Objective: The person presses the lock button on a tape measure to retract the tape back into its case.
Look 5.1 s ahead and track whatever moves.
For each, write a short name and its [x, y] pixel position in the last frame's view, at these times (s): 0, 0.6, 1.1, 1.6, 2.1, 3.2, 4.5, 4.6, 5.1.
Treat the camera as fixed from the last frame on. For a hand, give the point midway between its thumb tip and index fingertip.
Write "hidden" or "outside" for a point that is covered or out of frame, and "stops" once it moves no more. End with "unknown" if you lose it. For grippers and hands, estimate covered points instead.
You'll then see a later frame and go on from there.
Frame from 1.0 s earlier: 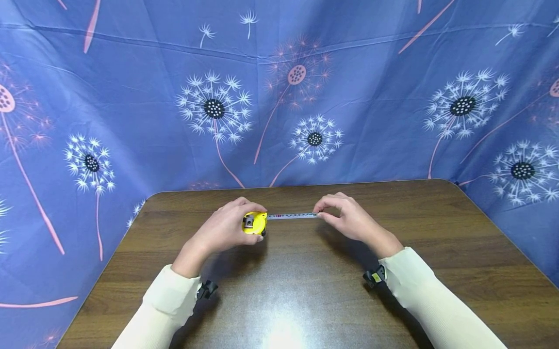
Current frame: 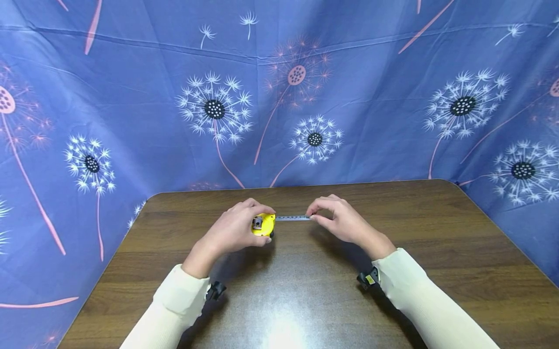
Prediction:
yellow tape measure: [264, 225] [267, 225] [269, 225] [272, 227] stops
left hand: [276, 228] [280, 229] [282, 230] [285, 230] [286, 231] [288, 231] [287, 234] stops
right hand: [315, 219] [310, 220] [308, 220] [305, 220] stops

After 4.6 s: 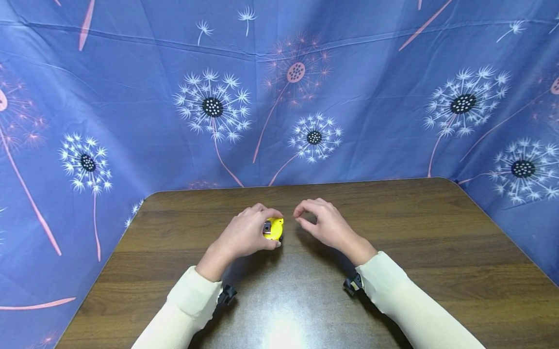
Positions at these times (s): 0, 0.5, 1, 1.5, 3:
yellow tape measure: [273, 229] [272, 229] [264, 230] [255, 232] [237, 243]
left hand: [286, 233] [284, 234] [276, 235] [266, 237] [246, 249]
right hand: [302, 220] [302, 220] [314, 222] [333, 224] [358, 233]

